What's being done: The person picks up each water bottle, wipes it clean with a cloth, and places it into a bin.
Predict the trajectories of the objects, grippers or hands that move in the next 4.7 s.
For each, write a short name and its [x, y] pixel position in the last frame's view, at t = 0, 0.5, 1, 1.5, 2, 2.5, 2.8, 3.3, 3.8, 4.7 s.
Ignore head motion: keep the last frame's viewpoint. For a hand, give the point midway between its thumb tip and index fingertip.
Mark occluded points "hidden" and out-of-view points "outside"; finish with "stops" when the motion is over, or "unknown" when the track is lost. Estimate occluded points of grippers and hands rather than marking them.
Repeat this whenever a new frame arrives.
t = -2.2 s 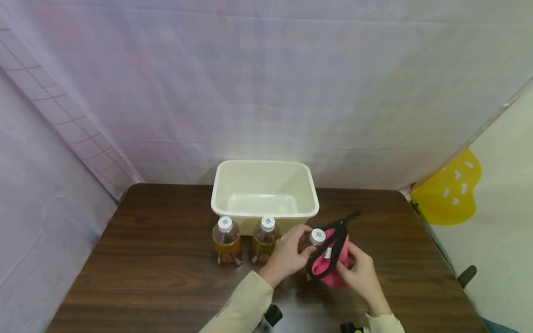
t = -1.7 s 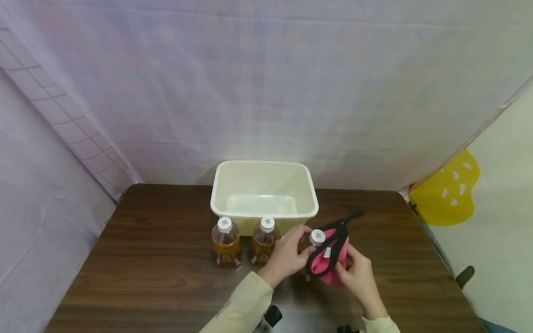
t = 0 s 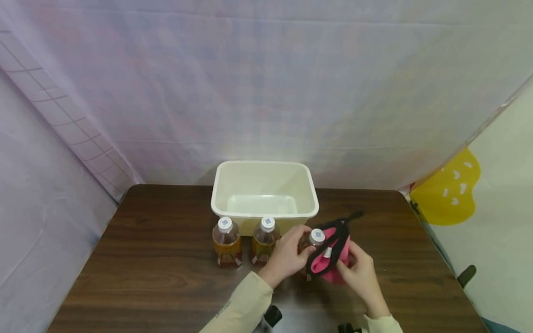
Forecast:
pink cloth with black trim: [331, 253] [331, 250] [332, 255] [328, 272] [327, 271] [330, 257] [330, 254] [348, 263] [355, 281] [358, 281]
right hand: [340, 251] [341, 249] [344, 257] [338, 267] [336, 268] [340, 254] [339, 252] [360, 263] [366, 274] [357, 274]

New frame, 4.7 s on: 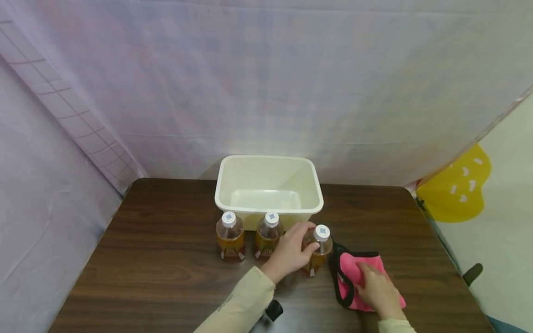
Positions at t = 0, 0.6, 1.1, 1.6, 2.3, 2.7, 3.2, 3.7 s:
left hand: [323, 233] [323, 233] [324, 233] [323, 233] [323, 233] [323, 233] [290, 217] [230, 173]
right hand: [361, 271] [362, 268] [363, 266] [342, 238] [326, 230] stops

